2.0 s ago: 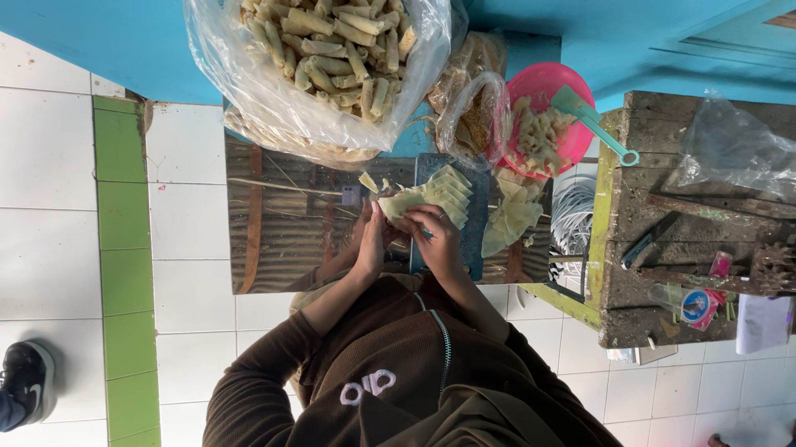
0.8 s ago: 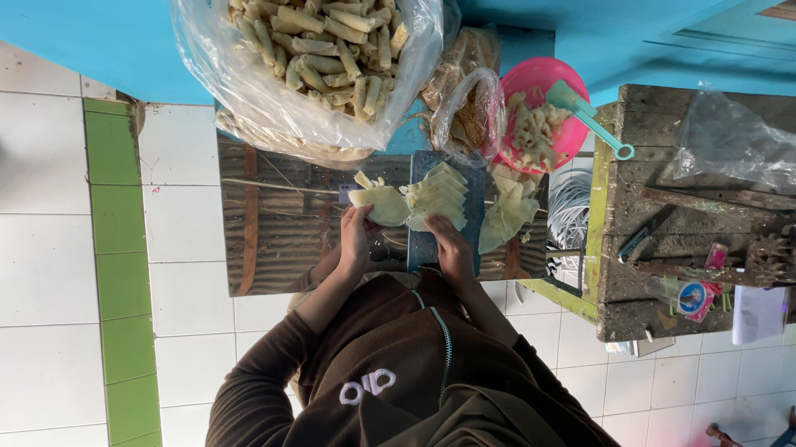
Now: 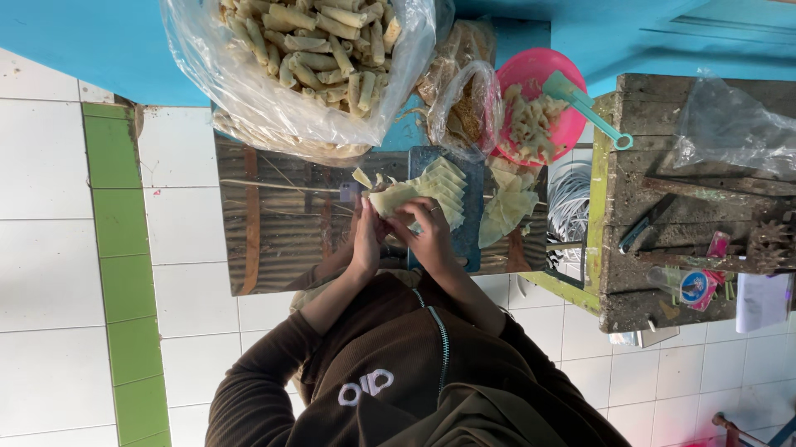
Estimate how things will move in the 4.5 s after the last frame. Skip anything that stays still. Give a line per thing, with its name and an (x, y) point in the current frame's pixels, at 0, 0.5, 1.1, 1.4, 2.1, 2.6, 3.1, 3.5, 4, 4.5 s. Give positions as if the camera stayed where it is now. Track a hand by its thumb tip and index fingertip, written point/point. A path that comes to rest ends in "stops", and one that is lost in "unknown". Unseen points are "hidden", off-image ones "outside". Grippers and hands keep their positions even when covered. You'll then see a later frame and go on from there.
folded stack of pale yellow wrappers: (391, 199) (391, 201) (389, 205) (390, 205) (392, 205) (377, 204) (373, 201) (378, 204) (405, 212) (383, 206)
thin pale wrapper sheet: (400, 197) (402, 198) (440, 207) (436, 211) (426, 204) (445, 207) (432, 209) (432, 216) hidden hidden
thin pale wrapper sheet: hidden hidden hidden hidden hidden hidden hidden hidden (428, 218) (443, 213)
left hand: (362, 201)/(383, 190) (392, 214)/(400, 205) (377, 205)/(386, 202) (385, 202)/(392, 200) (388, 204)/(397, 206) (373, 198)/(380, 201) (365, 196)/(372, 200) (372, 199)/(380, 200) (407, 228)/(409, 214) (381, 208)/(384, 198)
right hand: (393, 221)/(401, 209) (406, 217)/(406, 210) (482, 202)/(479, 201) (469, 198)/(459, 196) (447, 206)/(449, 187) (477, 208)/(480, 191) (441, 239)/(428, 221) (435, 236)/(437, 220) (448, 208)/(445, 203) (467, 202)/(465, 196)

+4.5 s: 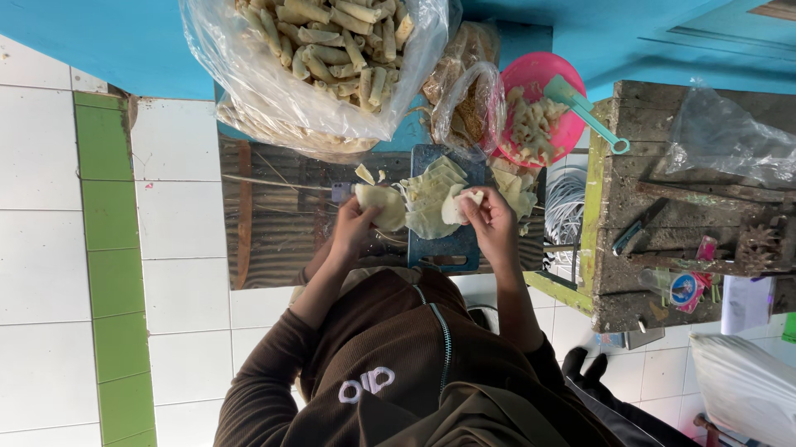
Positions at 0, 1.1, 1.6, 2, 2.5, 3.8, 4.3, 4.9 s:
folded stack of pale yellow wrappers: (381, 205) (377, 204) (365, 203) stops
thin pale wrapper sheet: (442, 212) (432, 226) (432, 225) (435, 225) (438, 227) (443, 245) (446, 228) (446, 231)
left hand: (379, 206)/(382, 197) (374, 199)/(376, 193) (366, 204)/(343, 176) (415, 223)/(412, 214) (414, 220)/(412, 214) (429, 237)/(420, 215) (412, 213)/(402, 198) (400, 207)/(396, 195)
right hand: (466, 202)/(464, 196) (449, 221)/(455, 210) (446, 218)/(453, 207) (443, 215)/(449, 204) (442, 212)/(450, 198) (436, 212)/(438, 206) (436, 206)/(440, 197) (434, 201)/(441, 185)

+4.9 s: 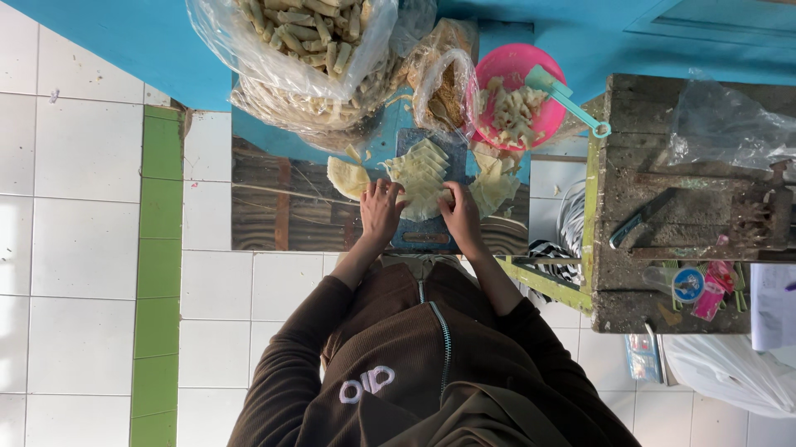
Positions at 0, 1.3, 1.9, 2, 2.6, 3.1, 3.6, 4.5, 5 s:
thin pale wrapper sheet: (422, 202) (406, 185) stops
left hand: (405, 204)/(401, 192) (495, 153)/(499, 142) (498, 165)/(502, 151) (490, 178)/(489, 163) (425, 222)/(414, 185) (427, 214)/(413, 176) (434, 212)/(417, 175) (430, 215)/(415, 178) (431, 218)/(415, 180)
right hand: (437, 198)/(444, 183) (526, 135)/(515, 115) (538, 127)/(529, 115) (533, 140)/(531, 125) (441, 217)/(428, 208) (445, 217)/(437, 210) (430, 202)/(445, 187) (537, 132)/(531, 110) (518, 122)/(505, 104)

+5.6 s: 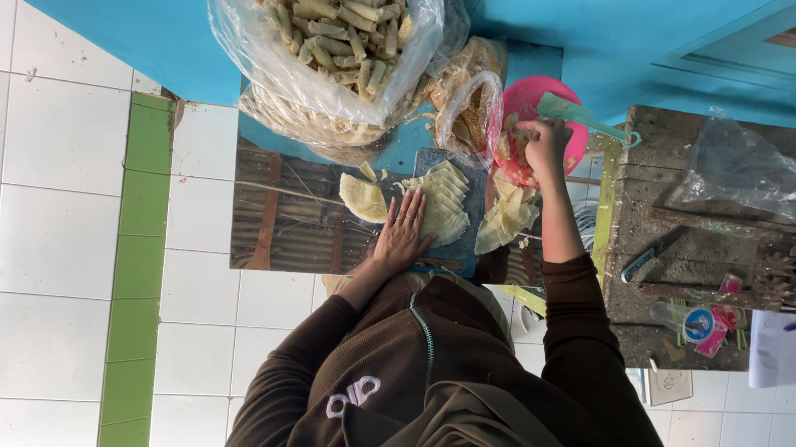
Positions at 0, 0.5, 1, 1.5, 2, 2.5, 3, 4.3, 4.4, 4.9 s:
right hand: (535, 136)/(517, 120) (525, 140)/(512, 118) (523, 139)/(510, 125) (535, 145)/(522, 128) (525, 146)/(510, 134) (492, 205)/(478, 190) (470, 218)/(449, 205) (435, 197)/(455, 183) (434, 189)/(454, 173) (436, 159)/(466, 140)

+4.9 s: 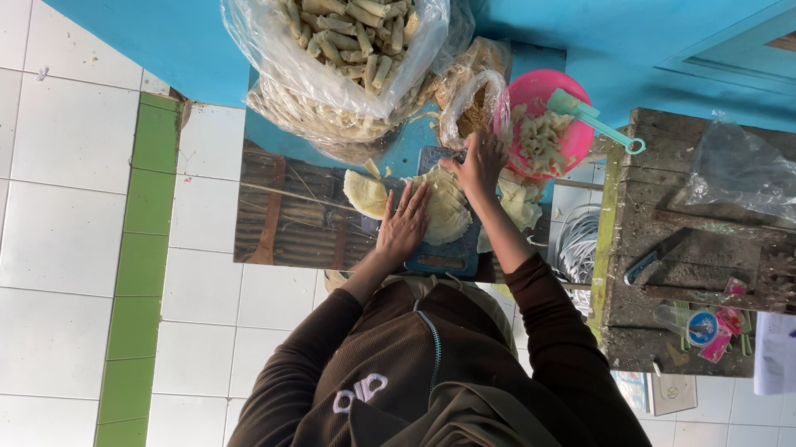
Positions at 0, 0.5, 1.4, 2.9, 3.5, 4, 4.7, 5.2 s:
left hand: (427, 218)/(427, 188) (430, 218)/(430, 188) (432, 218)/(430, 189) (430, 218)/(428, 188) (427, 214)/(425, 184) (422, 212)/(423, 182) (421, 212)/(423, 182) (425, 227)/(421, 213)
right hand: (439, 161)/(469, 143) (447, 170)/(473, 155) (442, 179)/(459, 171) (462, 196)/(494, 167) (445, 250)/(449, 229) (441, 250)/(443, 229) (460, 241)/(459, 216) (470, 241)/(463, 233)

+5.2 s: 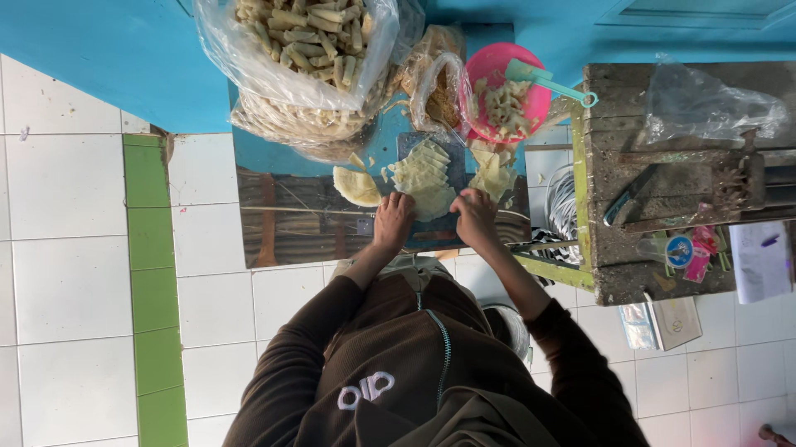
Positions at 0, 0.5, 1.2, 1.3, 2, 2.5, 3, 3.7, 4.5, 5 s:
small metal spoon: hidden (457, 124) (460, 123) (459, 129) (453, 141) (452, 136) (461, 158) (435, 224) (461, 131) (459, 142)
left hand: (416, 211)/(409, 199) (406, 209)/(398, 197) (412, 145)/(405, 130) (422, 133)/(414, 116) (405, 176)/(398, 158) (403, 218)/(397, 207) (403, 220)/(394, 207) (418, 223)/(398, 196) (402, 216)/(395, 199) (407, 219)/(400, 207)
right hand: (460, 216)/(453, 210) (451, 132)/(463, 124) (471, 141)/(475, 129) (472, 143)/(473, 133) (460, 149)/(462, 144) (458, 142)/(461, 136) (468, 167)/(468, 162) (448, 234)/(446, 225) (471, 135)/(476, 129) (440, 207)/(466, 188)

